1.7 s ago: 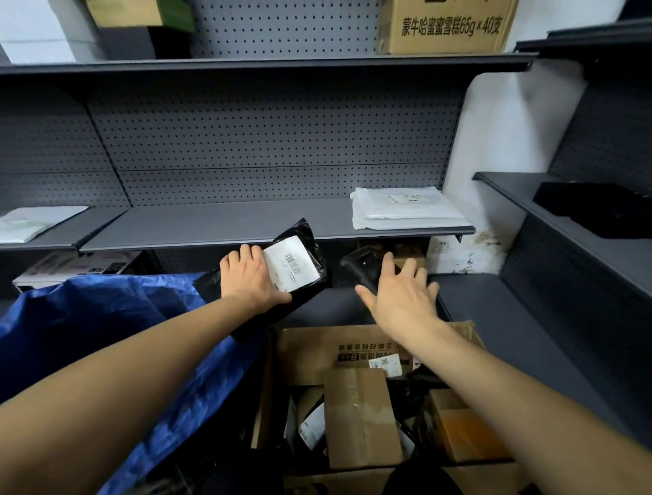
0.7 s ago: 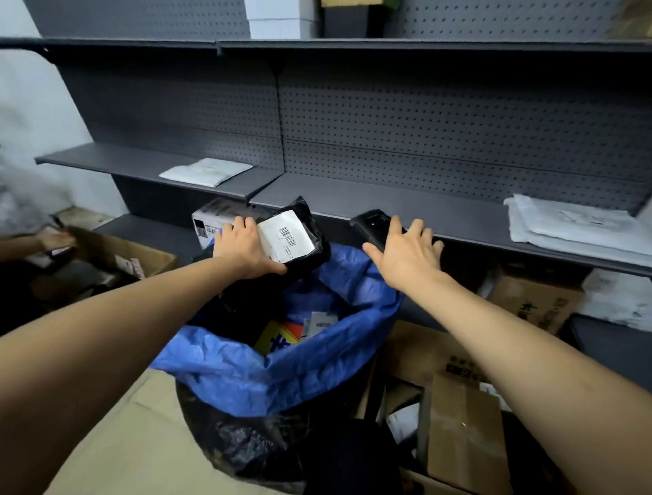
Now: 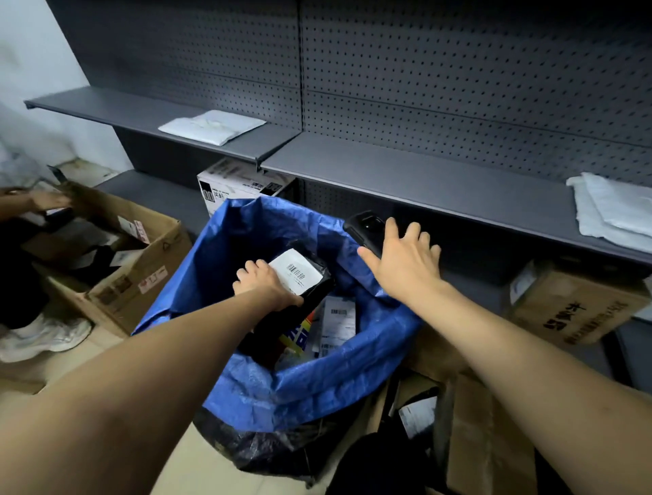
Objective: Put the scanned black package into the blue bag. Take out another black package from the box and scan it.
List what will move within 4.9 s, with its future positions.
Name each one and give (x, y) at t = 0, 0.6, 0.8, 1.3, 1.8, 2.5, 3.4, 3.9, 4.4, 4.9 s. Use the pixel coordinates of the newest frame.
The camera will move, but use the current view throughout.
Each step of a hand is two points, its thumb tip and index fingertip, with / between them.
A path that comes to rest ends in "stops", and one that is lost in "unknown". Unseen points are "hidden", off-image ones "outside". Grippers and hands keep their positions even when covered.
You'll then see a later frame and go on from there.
black handheld scanner: (372, 235) (342, 250) (341, 255) (322, 263) (321, 272) (347, 264) (613, 323) outside outside outside
long black package with white label: (288, 288) (282, 291) (286, 293) (283, 296) (289, 298) (290, 331) hidden hidden hidden hidden
left hand: (305, 303)/(260, 267) (298, 297)/(260, 284) (305, 301)/(263, 292) (299, 306)/(256, 291) (307, 299)/(252, 279) (310, 276)/(266, 250) (500, 289)/(459, 249) (552, 373)/(514, 325) (604, 431)/(573, 381) (635, 481)/(612, 465)
right hand: (361, 245)/(395, 218) (334, 258)/(360, 232) (334, 263)/(359, 238) (315, 273)/(337, 242) (315, 287)/(340, 259) (338, 281)/(368, 253) (592, 339)/(651, 325) outside outside outside

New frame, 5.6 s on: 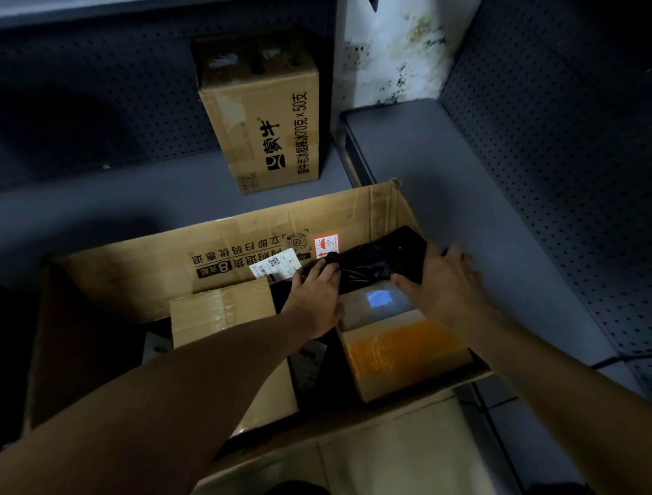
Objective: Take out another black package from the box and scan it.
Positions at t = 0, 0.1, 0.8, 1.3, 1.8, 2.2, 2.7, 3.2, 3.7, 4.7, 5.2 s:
black handheld scanner: (407, 255) (408, 253) (403, 250) (396, 226) (370, 228) (333, 248) (326, 257) (315, 280) (318, 283) (218, 247) outside
small rounded black package with white label: (362, 267) (363, 267) (363, 268) (344, 252) (291, 287) (253, 331) (249, 321) (250, 317) (252, 315) (164, 242) outside
left hand: (341, 302)/(339, 266) (333, 300)/(339, 263) (320, 285)/(334, 248) (298, 274)/(306, 236) (242, 290)/(254, 278) (196, 335)/(203, 333) (225, 327)/(210, 279) (248, 384)/(200, 300) (238, 378)/(195, 302) (118, 338)/(33, 240) outside
right hand: (392, 274)/(429, 246) (393, 272)/(430, 244) (387, 270)/(425, 240) (378, 250)/(423, 214) (351, 256)/(407, 208) (318, 281)/(365, 230) (314, 288)/(361, 237) (302, 308)/(346, 260) (306, 309)/(345, 262) (189, 293)/(271, 199) unknown

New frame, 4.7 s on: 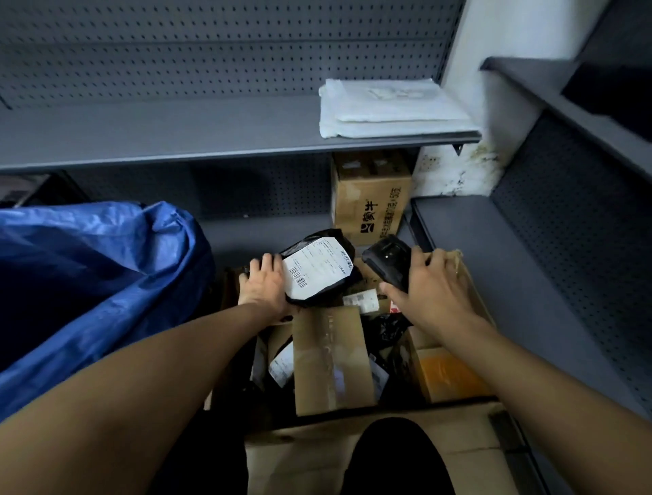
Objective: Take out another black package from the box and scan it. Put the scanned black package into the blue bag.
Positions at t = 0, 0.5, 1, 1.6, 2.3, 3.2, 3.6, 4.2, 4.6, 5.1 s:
black handheld scanner: (392, 263) (334, 217) (253, 288) (246, 292) (149, 145) outside outside (11, 268) (24, 276) (33, 281)
small rounded black package with white label: (314, 266) (256, 214) (209, 182) (197, 180) (44, 174) outside (9, 309) (49, 315) (52, 316) (82, 347)
left hand: (306, 309)/(276, 251) (236, 276)/(200, 199) (180, 247)/(132, 156) (165, 247)/(111, 161) (35, 254)/outside outside (18, 344)/outside (52, 337)/outside (68, 334)/outside (28, 318)/outside
right hand: (381, 280)/(417, 246) (313, 224)/(362, 210) (209, 232)/(234, 279) (184, 234)/(237, 283) (120, 182)/(209, 131) outside/(38, 182) outside/(49, 211) outside/(55, 259) (8, 296)/(63, 265) (17, 303)/(71, 264)

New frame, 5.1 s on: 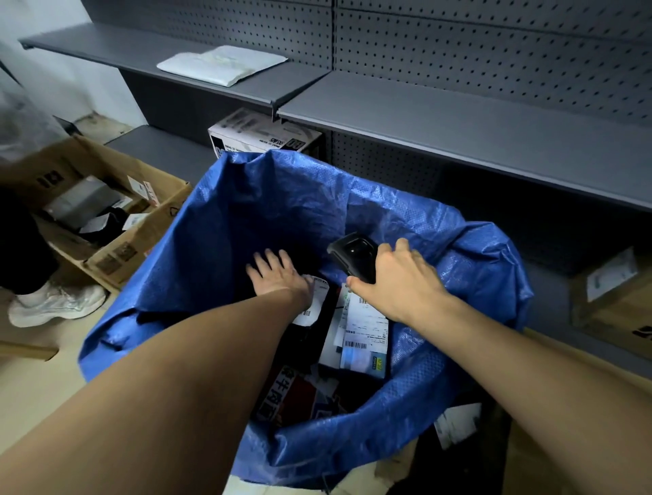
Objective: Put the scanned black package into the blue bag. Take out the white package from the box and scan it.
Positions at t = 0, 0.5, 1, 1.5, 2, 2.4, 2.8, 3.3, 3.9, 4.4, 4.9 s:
black handheld scanner: (358, 258) (384, 240) (536, 240) outside outside outside outside (651, 446) (585, 423) stops
flat package with white label and green sticker: (424, 401) (424, 401) (424, 401) (424, 401) (424, 401) (424, 401) (424, 401) (424, 401) (424, 401) (427, 389) (430, 388)
left hand: (307, 272)/(279, 247) (318, 254)/(287, 227) (400, 237)/(363, 197) (629, 287)/(569, 220) outside outside (607, 437)/(572, 382) (510, 410)/(489, 375) (462, 415)/(441, 396) (447, 412)/(442, 384) (440, 413)/(443, 388)
right hand: (346, 277)/(386, 253) (369, 261)/(416, 233) (514, 266)/(585, 238) outside outside outside outside (636, 456)/outside (576, 429)/(611, 418) (573, 431)/(600, 421) (577, 429)/(605, 421)

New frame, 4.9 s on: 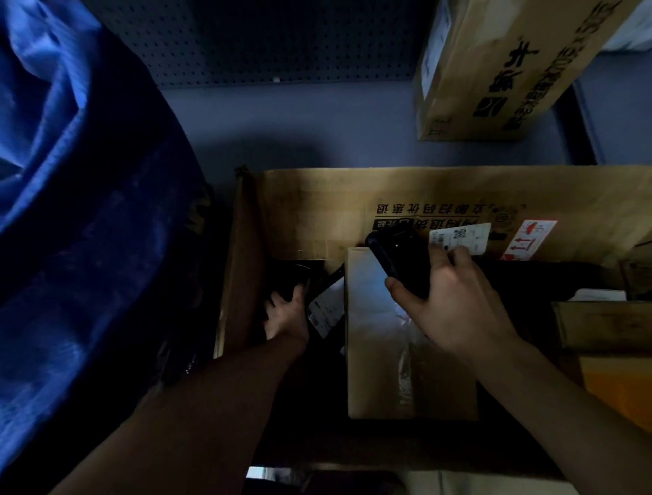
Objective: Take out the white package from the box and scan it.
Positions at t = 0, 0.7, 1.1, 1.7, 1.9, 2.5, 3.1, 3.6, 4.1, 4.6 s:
black handheld scanner: (403, 260) (462, 255) (530, 256) (562, 270) (557, 271) (571, 276) outside outside hidden hidden
flat package with white label and green sticker: (294, 285) (298, 263) (359, 272) (405, 297) (396, 291) (387, 285) (394, 249) (407, 199) (444, 101) (435, 51)
left hand: (296, 311)/(295, 282) (299, 308)/(278, 245) (335, 291)/(331, 234) (407, 307)/(389, 250) (441, 347)/(393, 260) (429, 349)/(356, 272) (418, 326)/(357, 236) (424, 331)/(339, 174) (465, 333)/outside unknown
right hand: (388, 276)/(429, 244) (444, 281)/(496, 252) (509, 286)/(567, 255) (543, 294)/(596, 270) (539, 295)/(591, 270) (555, 300)/(607, 273) (634, 294)/outside unknown

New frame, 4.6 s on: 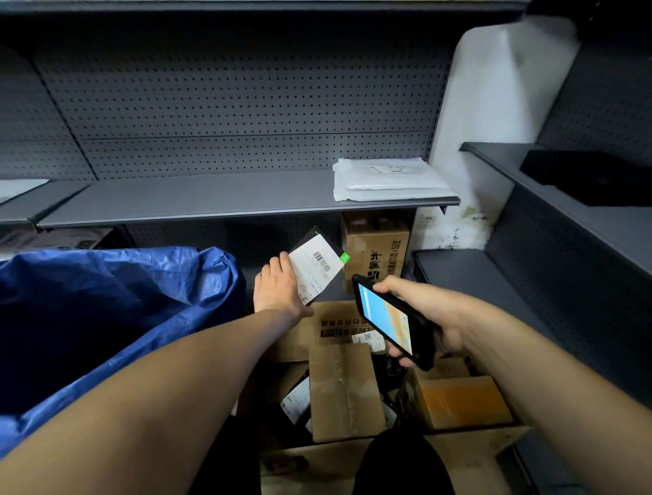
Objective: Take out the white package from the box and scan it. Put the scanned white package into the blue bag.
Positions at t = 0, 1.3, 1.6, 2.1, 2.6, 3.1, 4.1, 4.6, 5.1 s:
black handheld scanner: (393, 322) (298, 210) (198, 200) (93, 223) (96, 244) (113, 275) (131, 285) (135, 274) (182, 255)
flat package with white label and green sticker: (313, 267) (137, 232) outside outside outside (17, 325) (39, 342) (39, 342) hidden
left hand: (314, 310)/(284, 254) (191, 267)/(130, 242) (79, 296)/(8, 269) (20, 335)/outside (65, 349)/outside (91, 350)/(23, 352) (101, 330)/(55, 317) (87, 308)/(50, 297) (117, 281)/(86, 265)
right hand: (371, 292)/(382, 331) (285, 220)/(331, 207) (180, 212)/(234, 195) (73, 235)/(136, 213) (78, 255)/(134, 235) (99, 291)/(144, 257) (116, 297)/(157, 271) (120, 286)/(164, 260) (170, 268)/(214, 243)

